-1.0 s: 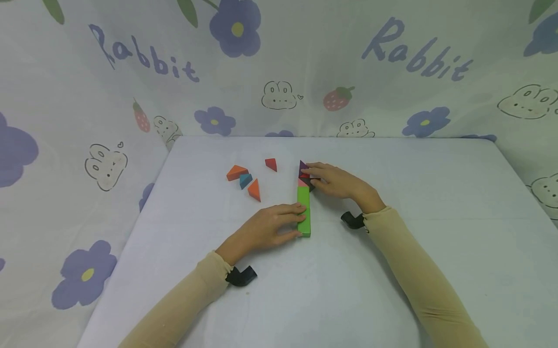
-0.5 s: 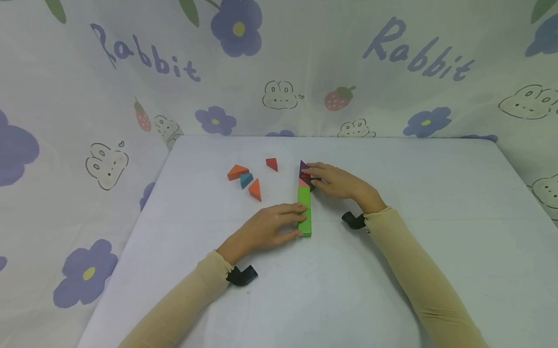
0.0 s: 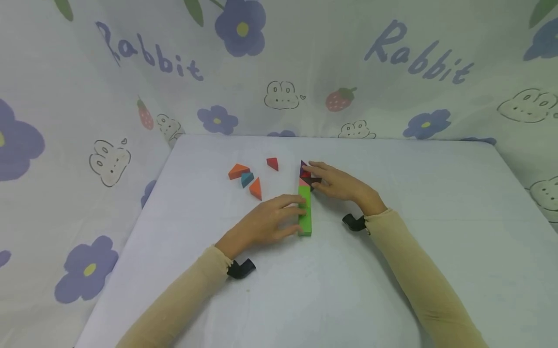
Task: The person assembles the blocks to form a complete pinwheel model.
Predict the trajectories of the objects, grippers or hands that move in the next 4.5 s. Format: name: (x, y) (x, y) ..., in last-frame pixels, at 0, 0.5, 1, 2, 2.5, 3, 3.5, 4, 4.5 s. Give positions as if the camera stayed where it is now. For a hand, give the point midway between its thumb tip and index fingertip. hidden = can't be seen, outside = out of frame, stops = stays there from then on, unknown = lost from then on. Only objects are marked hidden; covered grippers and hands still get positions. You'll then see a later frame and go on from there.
small red triangular block: (273, 163) (273, 163) (281, 166) (294, 170) stops
left hand: (297, 220) (265, 167) (276, 171) (287, 177) (289, 178) (290, 179) (289, 174) (251, 159) (252, 185)
right hand: (303, 177) (308, 216) (301, 231) stops

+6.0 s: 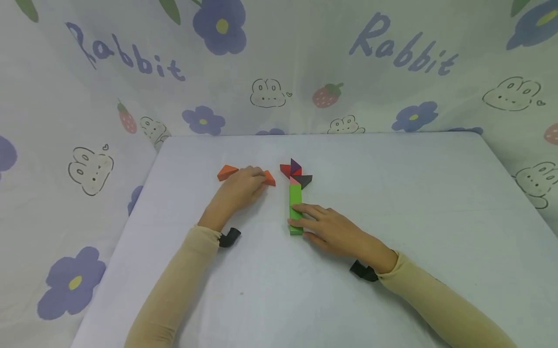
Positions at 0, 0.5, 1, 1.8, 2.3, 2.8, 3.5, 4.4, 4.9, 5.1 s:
orange triangular block: (269, 179) (279, 175) stops
small blue triangular block: (236, 179) (236, 179) (236, 179) (236, 179) (236, 179) (237, 179) (251, 179) (271, 184) (278, 184) (278, 183)
left hand: (259, 186) (267, 183) (271, 183) (272, 184) (268, 179) (229, 178) (240, 181) (263, 188) (268, 187) (270, 188)

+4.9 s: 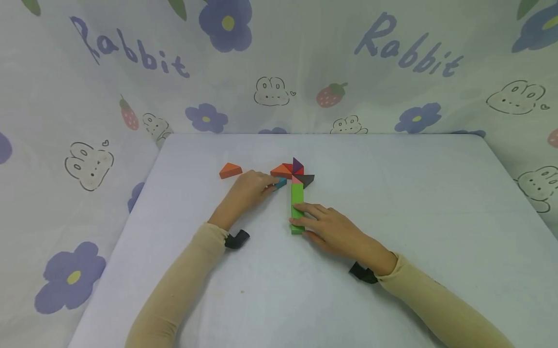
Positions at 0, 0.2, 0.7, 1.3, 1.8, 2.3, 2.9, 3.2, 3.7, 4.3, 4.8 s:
orange triangular block: (230, 170) (230, 170) (230, 170) (230, 170) (230, 170) (230, 170) (230, 170) (232, 171) (236, 174) (253, 188) (272, 198)
left hand: (271, 187) (272, 187) (274, 186) (277, 185) (277, 185) (276, 185) (237, 164) (224, 168) (229, 174) (245, 193) (266, 201)

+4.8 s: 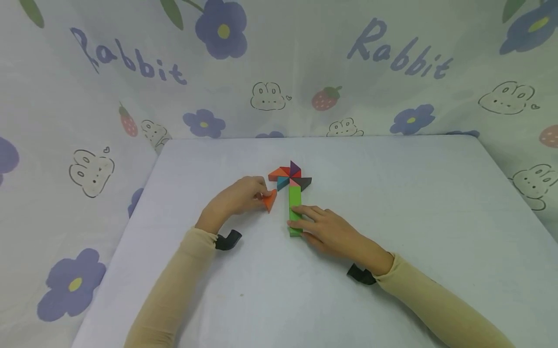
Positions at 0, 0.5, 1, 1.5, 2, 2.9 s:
orange triangular block: (269, 200) (276, 198) (282, 194) stops
left hand: (263, 203) (267, 206) (274, 207) (278, 203) stops

